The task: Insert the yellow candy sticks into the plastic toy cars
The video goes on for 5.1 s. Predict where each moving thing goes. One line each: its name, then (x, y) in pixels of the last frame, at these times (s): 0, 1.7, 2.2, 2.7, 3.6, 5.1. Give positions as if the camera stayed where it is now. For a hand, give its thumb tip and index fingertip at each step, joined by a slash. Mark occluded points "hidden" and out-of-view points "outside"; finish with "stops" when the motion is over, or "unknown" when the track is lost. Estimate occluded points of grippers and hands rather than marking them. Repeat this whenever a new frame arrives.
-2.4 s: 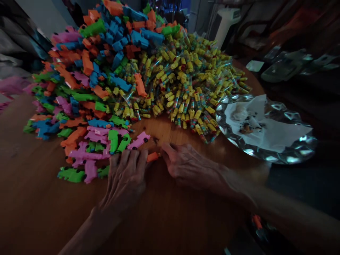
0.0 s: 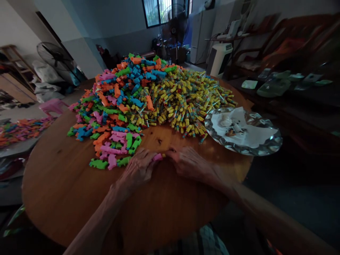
pink toy car: (156, 158) (66, 233) hidden hidden hidden hidden
yellow candy stick: (164, 155) (91, 207) hidden hidden hidden hidden
green toy car: (124, 161) (124, 161) (131, 160) (136, 163) (137, 163) hidden
yellow candy stick: hidden hidden (160, 154) (156, 158) (145, 161) hidden
left hand: (154, 160)/(158, 159) (77, 223)/(79, 211) (132, 163)/(133, 159) (134, 166)/(138, 162) (133, 166)/(138, 165) (88, 191)/(90, 178)
right hand: (174, 161)/(165, 157) (183, 139)/(183, 136) (168, 160)/(162, 154) (164, 166)/(158, 163) (155, 168)/(151, 170) (193, 143)/(188, 140)

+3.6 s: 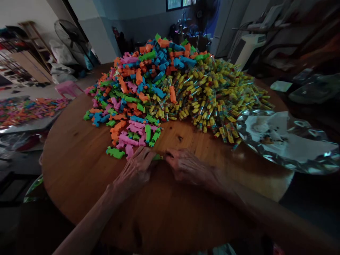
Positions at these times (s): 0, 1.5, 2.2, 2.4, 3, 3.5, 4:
green toy car: (157, 157) hidden (61, 220) stops
yellow candy stick: (163, 157) hidden (87, 191) stops
pink toy car: (129, 151) (129, 151) (153, 161) (153, 162) (163, 178) (155, 171) (157, 169)
left hand: (152, 160)/(157, 160) (107, 180)/(109, 167) (152, 163)/(154, 157) (151, 163)/(152, 162) (161, 181)/(163, 174) (153, 175)/(157, 171) (153, 173)/(160, 169)
right hand: (175, 166)/(170, 167) (218, 145)/(212, 140) (174, 165)/(168, 162) (177, 167)/(169, 164) (176, 172)/(169, 168) (176, 172)/(168, 168) (176, 175)/(168, 170)

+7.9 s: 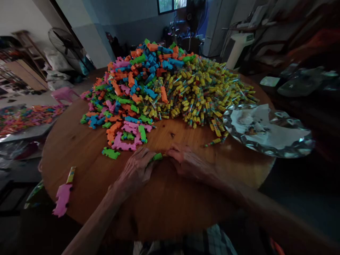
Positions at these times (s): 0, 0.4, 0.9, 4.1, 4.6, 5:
green toy car: (157, 157) (156, 157) (156, 157) (96, 191) (61, 199) (61, 199)
yellow candy stick: (165, 154) (165, 155) (165, 153) (113, 177) (60, 183) (60, 183)
green toy car: (111, 153) (111, 153) (111, 153) (111, 153) (111, 153) (121, 161)
yellow candy stick: (215, 142) (215, 142) (215, 142) hidden (167, 157) (168, 154)
left hand: (154, 160)/(158, 159) (154, 160)/(159, 156) (155, 159)/(159, 157) (94, 197)/(97, 191) (99, 169)/(96, 157) (120, 164)/(122, 158)

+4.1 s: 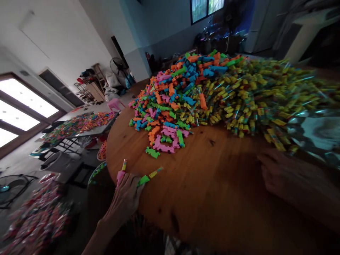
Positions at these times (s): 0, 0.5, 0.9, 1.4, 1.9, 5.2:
green toy car: (143, 181) (121, 180) (121, 180) (121, 180) (121, 180) hidden
yellow candy stick: (155, 173) (121, 168) (121, 168) (121, 168) (121, 168) hidden
green toy car: (152, 152) (152, 152) (161, 159) (184, 164) (185, 164) hidden
yellow candy stick: hidden (209, 163) (209, 161) (196, 164) (192, 165) hidden
pink toy car: (165, 148) (165, 148) (165, 148) (165, 148) (165, 148) (173, 160)
left hand: (142, 185)/(144, 181) (147, 163)/(145, 153) (162, 162)/(163, 157) (184, 166)/(187, 165) (183, 167)/(187, 164) (176, 165)/(175, 158)

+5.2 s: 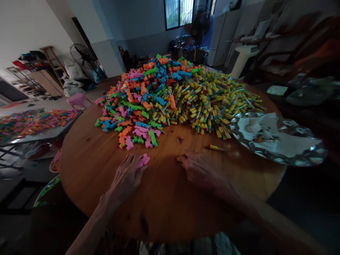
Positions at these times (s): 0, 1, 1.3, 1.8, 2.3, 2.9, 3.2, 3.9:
pink toy car: (143, 161) (155, 159) (155, 159) (154, 160) (116, 183) (78, 214) hidden hidden
yellow candy stick: (179, 159) (163, 156) (162, 156) (145, 165) (130, 172) (69, 201) hidden hidden
green toy car: (153, 138) (153, 138) (153, 138) (153, 138) (153, 138) (152, 135) (157, 141) (163, 156)
yellow candy stick: (215, 147) (215, 147) (215, 147) (215, 147) (215, 147) (202, 148) (193, 150) (173, 153)
left hand: (146, 166)/(146, 159) (151, 163)/(155, 161) (151, 163)/(157, 160) (149, 164)/(152, 162) (112, 190)/(116, 181) (153, 137)/(147, 144) (156, 146)/(151, 149) (158, 158)/(160, 159)
right hand: (185, 168)/(181, 165) (172, 163)/(164, 161) (170, 165)/(166, 165) (171, 170)/(167, 168) (203, 155)/(200, 152) (205, 158)/(195, 152) (196, 157)/(190, 156) (180, 159)/(173, 157)

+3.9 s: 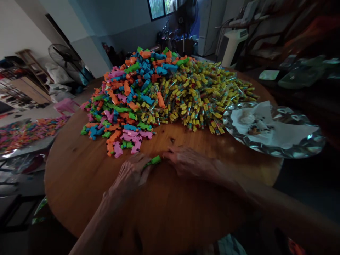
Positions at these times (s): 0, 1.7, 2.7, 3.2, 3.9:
green toy car: (155, 161) (58, 223) hidden hidden hidden
yellow candy stick: (164, 157) (73, 205) hidden hidden hidden
pink toy car: (137, 146) (134, 155) (142, 163) (141, 165) (142, 162)
left hand: (149, 164)/(152, 165) (74, 203)/(75, 196) (139, 166)/(142, 162) (137, 168)/(138, 165) (141, 165)/(144, 164)
right hand: (173, 163)/(166, 161) (141, 179)/(138, 171) (157, 140)/(155, 139) unknown

